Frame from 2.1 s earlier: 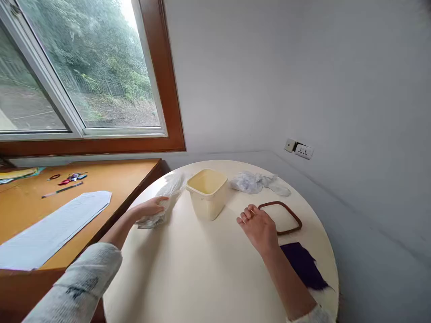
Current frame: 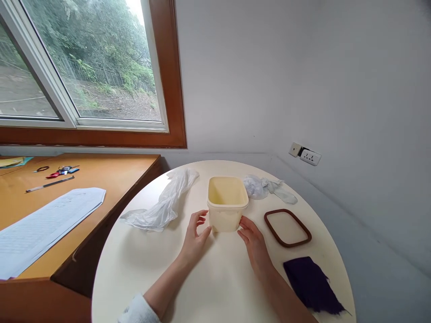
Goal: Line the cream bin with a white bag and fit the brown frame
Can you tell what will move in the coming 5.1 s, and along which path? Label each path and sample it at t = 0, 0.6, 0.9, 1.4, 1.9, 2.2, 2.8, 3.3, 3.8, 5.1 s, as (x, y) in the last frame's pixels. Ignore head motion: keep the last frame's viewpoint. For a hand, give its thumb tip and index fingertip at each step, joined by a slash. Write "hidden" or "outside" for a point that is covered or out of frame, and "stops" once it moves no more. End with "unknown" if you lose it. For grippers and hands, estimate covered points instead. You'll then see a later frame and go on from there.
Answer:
white plastic bag with paper scraps: (263, 188) (263, 188) (263, 188) (263, 188) (254, 188) (255, 188) (261, 181) (259, 251) (235, 266) (231, 265)
left hand: (210, 225)/(209, 213) (210, 223)/(209, 216) (208, 223)/(209, 216) (208, 224)/(209, 217) (216, 242)/(218, 239) (228, 253)/(233, 234) (228, 243)/(226, 215) (225, 231)/(224, 234) (230, 239)/(231, 235) (228, 234)/(228, 239)
right hand: (242, 228)/(240, 216) (243, 226)/(241, 218) (250, 223)/(251, 217) (267, 184)/(267, 179) (258, 182)/(264, 182) (259, 184)/(263, 181) (270, 169)/(272, 166) (262, 218)/(259, 214) (239, 245)/(236, 240) (241, 251)/(236, 248)

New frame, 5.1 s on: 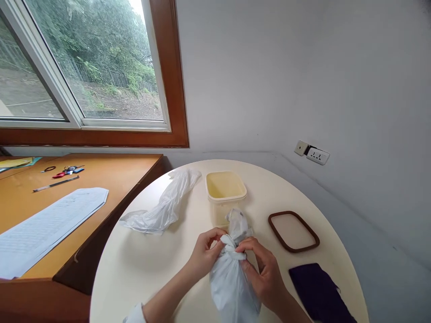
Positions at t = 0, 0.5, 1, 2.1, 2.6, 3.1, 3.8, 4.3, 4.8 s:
left hand: (229, 240)/(229, 244) (229, 239)/(224, 246) (227, 238)/(221, 241) (228, 241)/(226, 244) (227, 236)/(221, 240) (226, 240)/(220, 240) (228, 238)/(221, 239) (227, 232)/(221, 237) (221, 229)/(217, 233)
right hand: (244, 259)/(238, 256) (242, 257)/(238, 258) (241, 259)/(239, 260) (237, 255)/(239, 260) (244, 249)/(236, 234) (246, 249)/(236, 248) (238, 253)/(233, 252) (244, 250)/(241, 254) (243, 249)/(240, 244)

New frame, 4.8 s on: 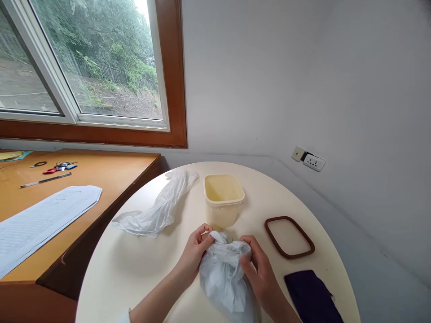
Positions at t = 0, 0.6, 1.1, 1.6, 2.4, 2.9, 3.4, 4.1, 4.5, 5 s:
white plastic bag with paper scraps: (226, 273) (233, 276) (233, 276) (236, 279) (239, 272) (237, 273) (222, 239) (240, 180) (249, 209) (248, 213)
left hand: (219, 233)/(214, 237) (222, 237)/(215, 240) (220, 237)/(216, 239) (213, 255)/(213, 249) (218, 237)/(218, 238) (214, 235)/(212, 236) (206, 185)/(199, 177) (233, 143)/(229, 139) (234, 174)/(234, 163) (232, 197)/(230, 194)
right hand: (240, 254)/(237, 249) (243, 254)/(248, 265) (258, 258)/(255, 252) (274, 247)/(277, 265) (286, 242)/(282, 252) (280, 239)/(277, 244) (266, 242)/(256, 241) (262, 244)/(263, 255) (260, 246)/(262, 255) (252, 245)/(254, 253)

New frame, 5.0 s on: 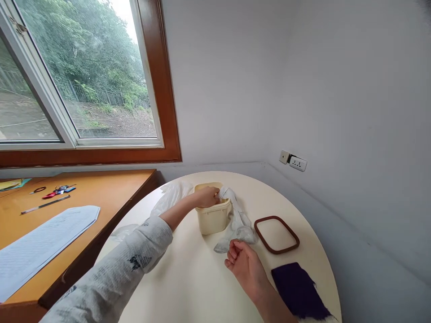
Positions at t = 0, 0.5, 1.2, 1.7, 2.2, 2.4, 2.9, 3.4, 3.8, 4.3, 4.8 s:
white plastic bag with paper scraps: (234, 215) (226, 226) (222, 193) (204, 187) (201, 180) (200, 176) (192, 204) (182, 253) (190, 236) (192, 213) (190, 201)
left hand: (219, 202)/(217, 200) (203, 219)/(214, 224) (206, 202)/(211, 198) (210, 170)/(212, 168) (180, 149)/(181, 151) (162, 158)/(166, 157) (128, 221)/(136, 217) unknown
right hand: (235, 242)/(236, 248) (245, 229)/(235, 233) (235, 166)/(234, 165) (209, 164)/(205, 164) (230, 155)/(230, 153) (240, 157)/(239, 155) (247, 166)/(243, 162) (198, 248)/(184, 238) (235, 210)/(217, 211) (201, 228)/(191, 210) (223, 221)/(230, 230)

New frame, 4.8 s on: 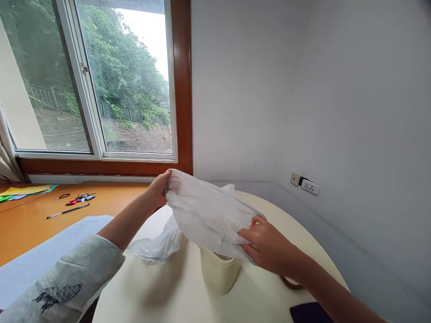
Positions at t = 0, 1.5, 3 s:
white plastic bag with paper scraps: (212, 218) (223, 249) (223, 261)
left hand: (179, 169)/(177, 179) (195, 278)/(203, 276) (201, 235)/(204, 235)
right hand: (244, 241)/(250, 252) (261, 246)/(252, 234) unknown

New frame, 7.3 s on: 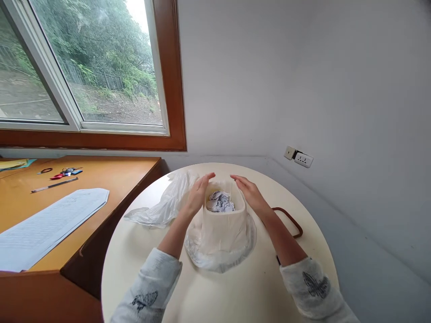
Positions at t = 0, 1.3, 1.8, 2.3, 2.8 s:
brown square frame: (284, 223) (284, 223) (278, 224) (264, 180) (223, 169)
left hand: (207, 176)/(217, 174) (207, 181)/(206, 196) (205, 180)/(207, 182) (203, 181)/(205, 180) (202, 170)/(198, 162)
right hand: (237, 181)/(230, 177) (238, 178)/(235, 189) (262, 229)/(265, 227) (265, 186)/(261, 185) (238, 189)/(222, 188)

